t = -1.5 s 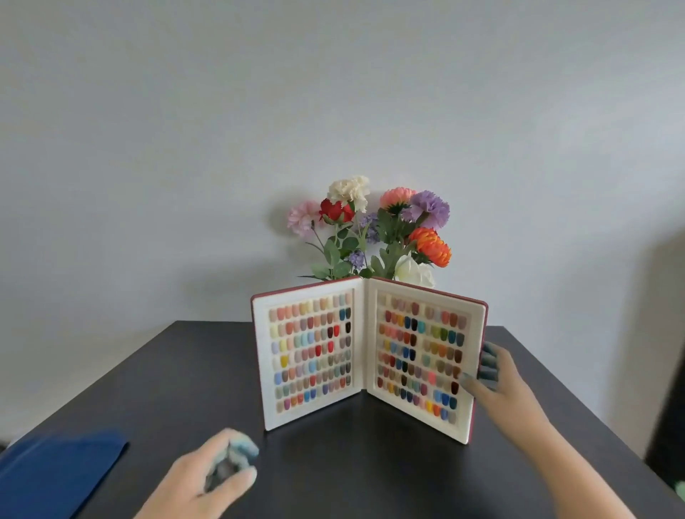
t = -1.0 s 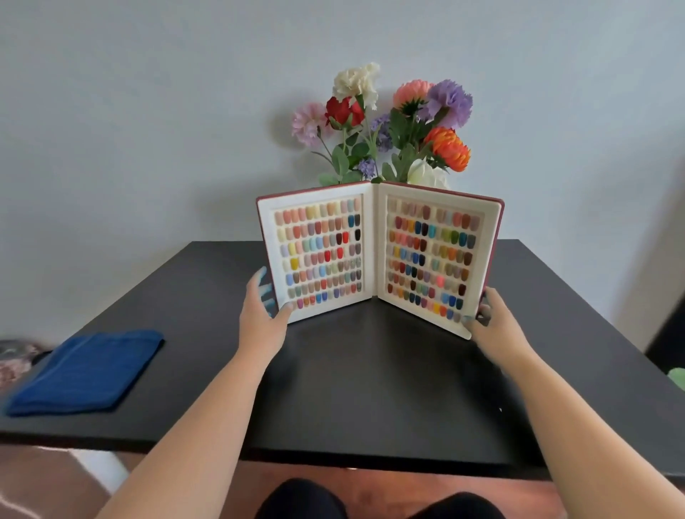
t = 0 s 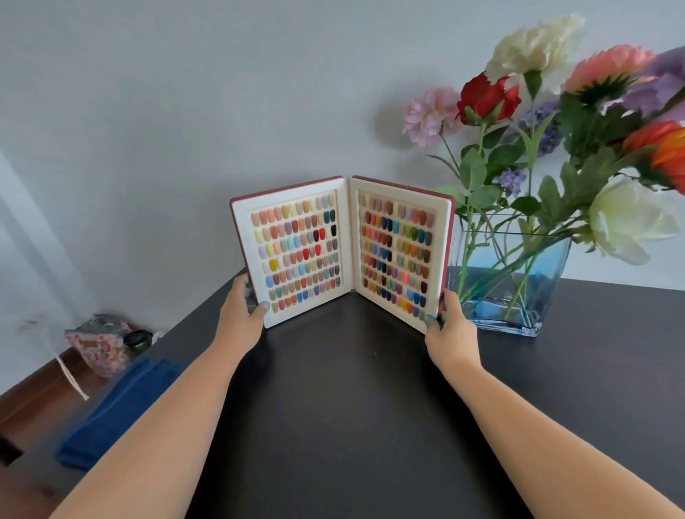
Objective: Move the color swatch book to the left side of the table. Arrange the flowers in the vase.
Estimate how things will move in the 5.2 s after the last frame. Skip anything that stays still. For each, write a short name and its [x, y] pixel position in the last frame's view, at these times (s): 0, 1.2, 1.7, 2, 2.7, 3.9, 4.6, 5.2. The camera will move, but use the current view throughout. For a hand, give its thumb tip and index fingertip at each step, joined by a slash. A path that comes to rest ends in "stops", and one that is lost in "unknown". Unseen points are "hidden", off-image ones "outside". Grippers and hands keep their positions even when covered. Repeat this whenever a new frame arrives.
nail color swatch book: [349, 246] [334, 214] [332, 211] [331, 211] [365, 188] stops
bunch of red, pink and lavender flowers: [487, 139] [487, 139] [487, 139] [487, 139] [487, 139] [448, 103] [462, 109] [519, 47]
bunch of orange, purple and coral flowers: [632, 118] [632, 118] [632, 118] [632, 118] [632, 118] outside outside [679, 2]
cream carnation: [535, 48] [535, 48] [535, 48] [535, 48] [535, 48] [491, 74] [464, 106] [480, 105]
white rose: [629, 217] [629, 217] [629, 217] [629, 217] [629, 217] [657, 163] [649, 169] [605, 116]
left hand: [267, 305]/[257, 279] [271, 271]/[259, 247] [273, 266]/[262, 245] [273, 263]/[262, 243] [410, 218]/[403, 198] [475, 165]/[417, 145] [480, 190]/[459, 168] [490, 164]/[488, 150]
right hand: [427, 320]/[437, 290] [397, 281]/[404, 255] [393, 276]/[402, 250] [393, 274]/[402, 249] [517, 286]/[503, 273] [587, 179]/[641, 175] [574, 185]/[616, 167] [558, 150]/[581, 127]

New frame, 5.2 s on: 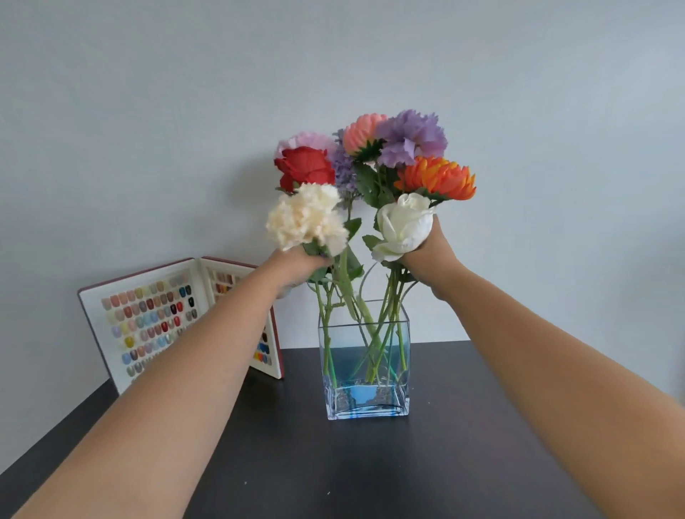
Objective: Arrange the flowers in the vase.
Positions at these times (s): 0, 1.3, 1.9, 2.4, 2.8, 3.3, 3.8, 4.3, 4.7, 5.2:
bunch of red, pink and lavender flowers: [308, 187] [304, 224] stops
bunch of orange, purple and coral flowers: [410, 161] [451, 224] stops
cream carnation: [307, 218] [325, 134] [342, 179] [359, 134] [335, 97] [329, 57] [385, 136] [375, 181] [412, 190] [412, 190]
white rose: [405, 225] [385, 205] [380, 257] [388, 243] [405, 225] [403, 210] [395, 230] [377, 264] [406, 274] [408, 275]
left hand: [335, 261]/[332, 249] [336, 184]/[336, 186] [357, 228]/[352, 219] [362, 203]/[360, 190] [350, 170]/[354, 162] [337, 137]/[343, 129] [372, 205]/[376, 202] [359, 240]/[365, 228] [309, 277]/[311, 255] [313, 311]/[286, 293]
right hand: [380, 250]/[399, 228] [372, 232]/[400, 207] [368, 285]/[398, 245] [382, 267]/[401, 230] [392, 248]/[419, 217] [395, 237]/[420, 202] [387, 252]/[412, 224] [374, 292]/[395, 263] [401, 294]/[430, 250] [402, 303]/[415, 311]

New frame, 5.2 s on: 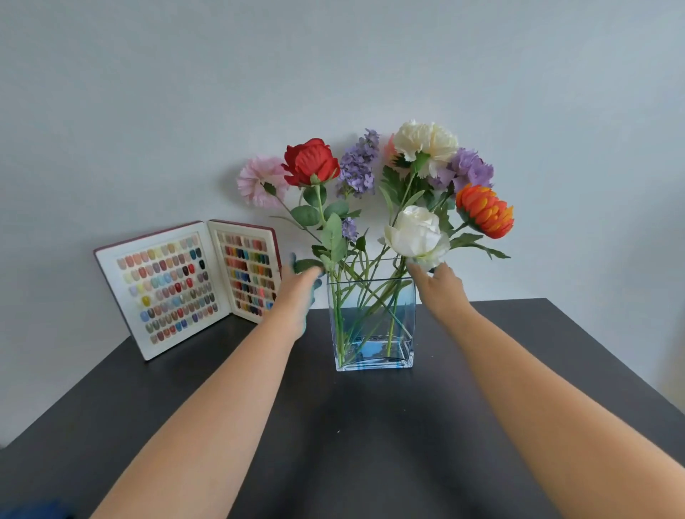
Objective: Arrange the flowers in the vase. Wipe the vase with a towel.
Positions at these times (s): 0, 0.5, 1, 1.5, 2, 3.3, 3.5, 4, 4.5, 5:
blue towel: [32, 512] [32, 512] [32, 512] [32, 512] outside [321, 361] [357, 311] [353, 336] [398, 350] [382, 354]
bunch of red, pink and lavender flowers: [311, 187] [330, 185] [338, 186] stops
bunch of orange, purple and coral flowers: [462, 187] [442, 173] [445, 192] stops
cream carnation: [425, 144] [397, 138] [422, 142] stops
white rose: [416, 233] [400, 223] [416, 233] stops
left hand: [323, 268]/[296, 252] [344, 246]/[346, 237] [335, 253]/[316, 221] [151, 392]/[160, 365] outside/[17, 490] [325, 325]/[326, 328] [325, 281]/[317, 284] [336, 273]/[340, 273] stops
right hand: [410, 260]/[422, 269] [414, 268]/[406, 267] [415, 284]/[444, 269] [218, 387]/[202, 367] outside/[62, 487] [365, 346]/[357, 326] [390, 300]/[380, 284] [358, 355]/[335, 329] [421, 368]/[386, 355] [408, 368]/[373, 355]

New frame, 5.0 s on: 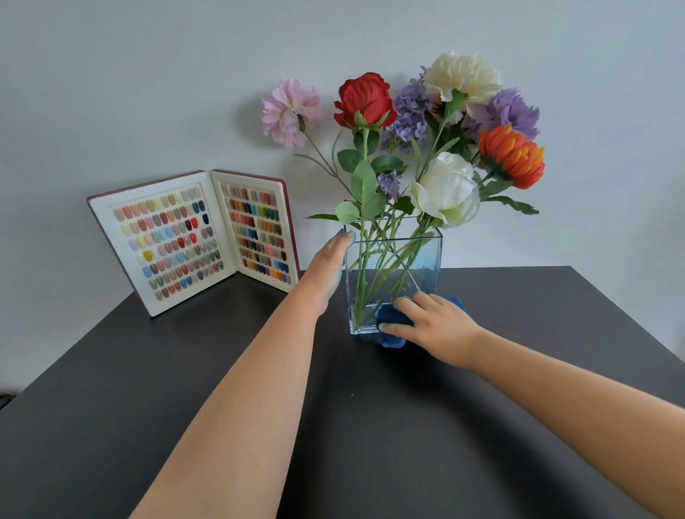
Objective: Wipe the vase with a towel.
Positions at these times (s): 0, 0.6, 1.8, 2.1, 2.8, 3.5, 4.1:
blue towel: [401, 321] [425, 322] [394, 325] [401, 324] [398, 323] [372, 280] [425, 321]
right hand: [424, 335]/[388, 321] [446, 338]/[414, 321] [421, 344]/[389, 327] [429, 343]/[395, 324] [421, 344]/[390, 326] [387, 297]/[363, 274] [444, 342]/[418, 320]

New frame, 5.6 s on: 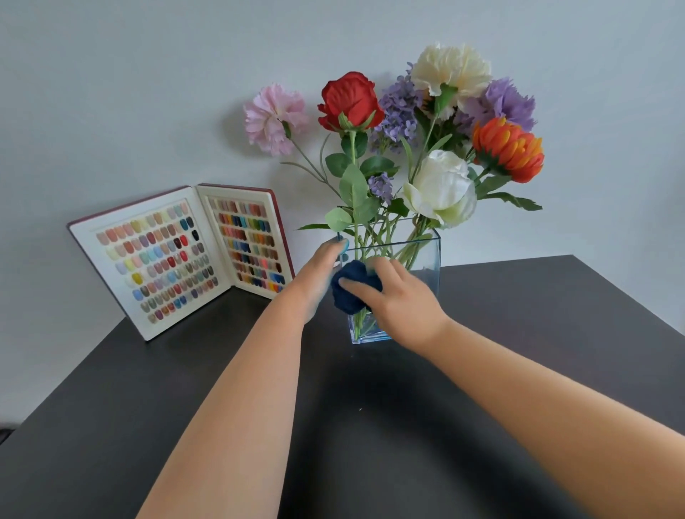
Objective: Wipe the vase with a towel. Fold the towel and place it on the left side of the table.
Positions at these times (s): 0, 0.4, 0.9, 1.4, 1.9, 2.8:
blue towel: [356, 287] [376, 335] [360, 366] [175, 468] outside outside
left hand: [347, 240]/[353, 248] [345, 240]/[347, 240] [206, 336]/[213, 356] [161, 459]/[163, 428] outside outside
right hand: [378, 302]/[352, 277] [395, 345]/[364, 324] [352, 362]/[357, 300] [215, 419]/[216, 409] outside outside

